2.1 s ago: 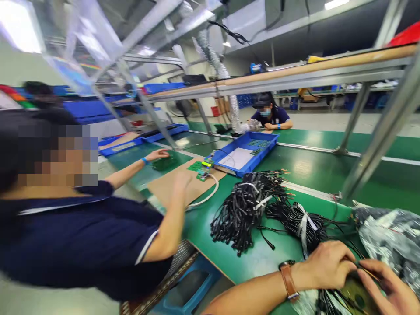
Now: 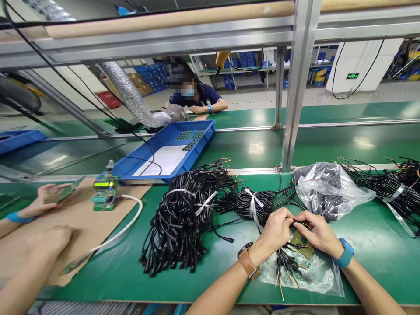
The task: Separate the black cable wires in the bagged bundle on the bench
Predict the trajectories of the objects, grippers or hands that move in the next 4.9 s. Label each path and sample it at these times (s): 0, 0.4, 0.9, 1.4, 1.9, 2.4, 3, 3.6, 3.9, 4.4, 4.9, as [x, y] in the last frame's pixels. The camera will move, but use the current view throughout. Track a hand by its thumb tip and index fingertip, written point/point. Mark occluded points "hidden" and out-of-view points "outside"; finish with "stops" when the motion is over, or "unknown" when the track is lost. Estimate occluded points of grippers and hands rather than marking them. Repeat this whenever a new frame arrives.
left hand: [288, 219]/[292, 224] [289, 218]/[292, 223] [289, 228]/[291, 233] [293, 216]/[297, 205] [298, 229]/[298, 230] [294, 231]/[292, 235] [291, 232]/[290, 237] [292, 230]/[290, 233] [292, 230]/[291, 232] [295, 229]/[295, 231] [307, 238]/[310, 234]
right hand: [296, 224]/[295, 225] [305, 216]/[302, 210] [321, 201]/[318, 199] [318, 200]/[321, 202] [323, 205]/[321, 206] [315, 212]/[312, 210] [306, 223]/[309, 231] [304, 224]/[307, 232] [304, 226]/[308, 234] [315, 212]/[313, 215] [310, 215]/[304, 208]

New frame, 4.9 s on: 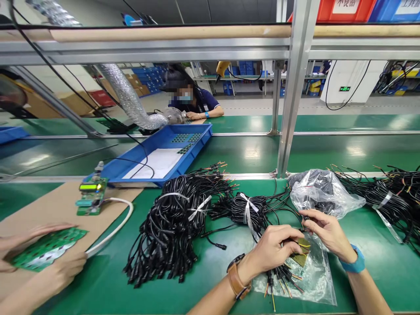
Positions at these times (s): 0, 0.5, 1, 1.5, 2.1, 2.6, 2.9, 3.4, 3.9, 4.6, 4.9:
thin black cable: [294, 238] [288, 228] [288, 228] [289, 228] [289, 228] [287, 231] [289, 227] [287, 232] [287, 229] [288, 228] [287, 232]
small black connector cap: [303, 219] [297, 227] [297, 226] [297, 227] [295, 228] [296, 228] [296, 228] [294, 229] [292, 229] stops
left hand: [300, 244]/[303, 240] [290, 228]/[295, 230] [290, 228]/[294, 232] [290, 227]/[293, 234] [286, 229]/[287, 233] [283, 231]/[285, 238] [287, 229]/[288, 231] [285, 232]/[286, 238] [285, 230]/[286, 234] [287, 230]/[288, 233] [283, 233]/[285, 239]
right hand: [304, 221]/[298, 214] [300, 228]/[294, 222] [298, 229]/[294, 224] [296, 230]/[292, 226] [296, 230]/[294, 228] [291, 234]/[288, 238] [292, 231]/[290, 230] [290, 234]/[289, 238] [292, 232]/[290, 231] [291, 233]/[288, 230] [289, 235]/[289, 237]

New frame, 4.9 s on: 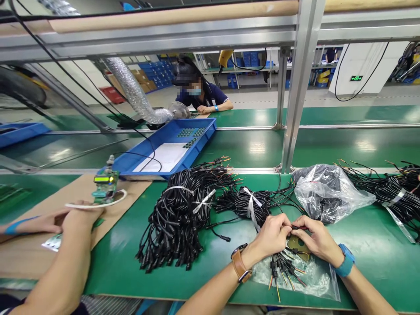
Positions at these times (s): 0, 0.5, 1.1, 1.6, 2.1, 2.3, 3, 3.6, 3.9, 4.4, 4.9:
left hand: [287, 228]/[289, 234] [290, 225]/[291, 228] [289, 224]/[292, 229] [291, 232]/[294, 236] [289, 227]/[300, 223] [286, 226]/[296, 221] [295, 219]/[300, 216] [292, 223]/[299, 225] [296, 231]/[293, 234] [291, 233]/[290, 238] [291, 232]/[291, 236]
right hand: [293, 230]/[293, 232] [296, 227]/[294, 226] [297, 228]/[294, 222] [320, 203]/[318, 200] [322, 205]/[319, 205] [323, 205]/[318, 203] [320, 201]/[321, 199] [323, 200]/[324, 199] [322, 201]/[323, 199] [321, 202]/[321, 199] [316, 205]/[314, 201]

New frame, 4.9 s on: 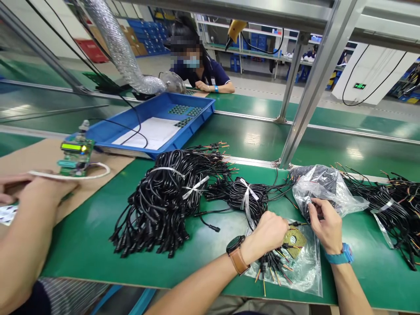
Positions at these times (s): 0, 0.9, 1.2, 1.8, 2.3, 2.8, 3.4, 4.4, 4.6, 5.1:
small black connector cap: hidden [302, 211] [299, 217] [300, 220] [298, 223] [297, 223] [298, 221] hidden hidden [291, 221]
left hand: [282, 229]/[281, 233] [287, 220]/[290, 221] [292, 226]/[296, 224] [295, 227]/[294, 232] [292, 227]/[293, 233] [291, 228]/[291, 235] [287, 229]/[290, 223] [285, 222]/[287, 228] stops
right hand: [311, 206]/[309, 202] [305, 213]/[301, 209] [301, 217]/[297, 214] [302, 222]/[299, 217] [302, 226]/[299, 223] [300, 225]/[295, 223] [298, 225]/[294, 219] [292, 224]/[290, 226] [293, 223]/[290, 224] [294, 223]/[292, 222]

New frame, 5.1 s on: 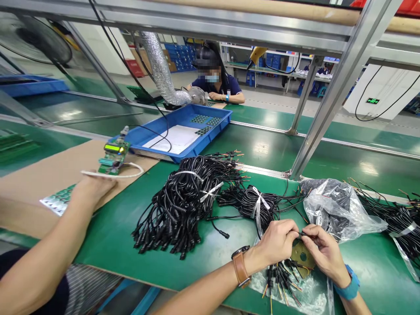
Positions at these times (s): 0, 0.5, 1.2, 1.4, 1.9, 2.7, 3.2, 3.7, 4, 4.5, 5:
left hand: [295, 233]/[296, 240] [292, 234]/[292, 241] [291, 236]/[292, 240] [290, 236]/[292, 240] [294, 233]/[295, 237] [291, 235]/[292, 241] [292, 233]/[294, 237] [292, 232]/[294, 236] [292, 253]/[289, 257] [295, 232]/[294, 229] [297, 247]/[297, 249]
right hand: [305, 238]/[303, 236] [300, 239]/[298, 240] [300, 239]/[300, 241] [300, 240]/[299, 242] [299, 238]/[299, 237] [298, 240]/[296, 241] [334, 222]/[326, 217] [324, 220]/[321, 220] [324, 224]/[320, 222] [326, 219]/[326, 219] [325, 219]/[324, 214]

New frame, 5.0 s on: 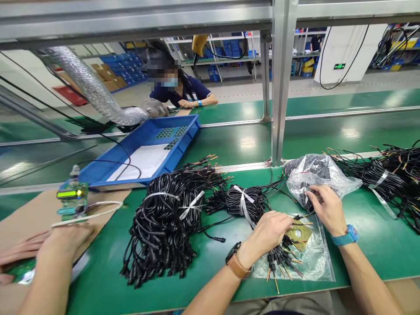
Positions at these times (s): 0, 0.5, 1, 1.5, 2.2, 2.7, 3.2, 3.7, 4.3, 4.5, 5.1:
thin black cable: [296, 218] [292, 217] [293, 219] [294, 218] [292, 220] [293, 220] [284, 216] stops
small black connector cap: hidden hidden hidden hidden hidden [308, 210] [294, 213] [293, 213] [294, 214] [293, 214] [290, 215]
left hand: [290, 226]/[291, 228] [288, 224]/[286, 230] [283, 226]/[285, 230] [287, 224]/[286, 227] [286, 223]/[287, 227] [293, 226]/[297, 220] [285, 216]/[288, 219] [286, 216]/[288, 220] [285, 217]/[288, 220] [285, 216]/[287, 219] [283, 216]/[284, 218]
right hand: [309, 193]/[308, 190] [303, 205]/[301, 212] [298, 213]/[299, 224] [298, 210]/[300, 223] [295, 214]/[300, 227] [307, 199]/[302, 198] [296, 216]/[293, 212] stops

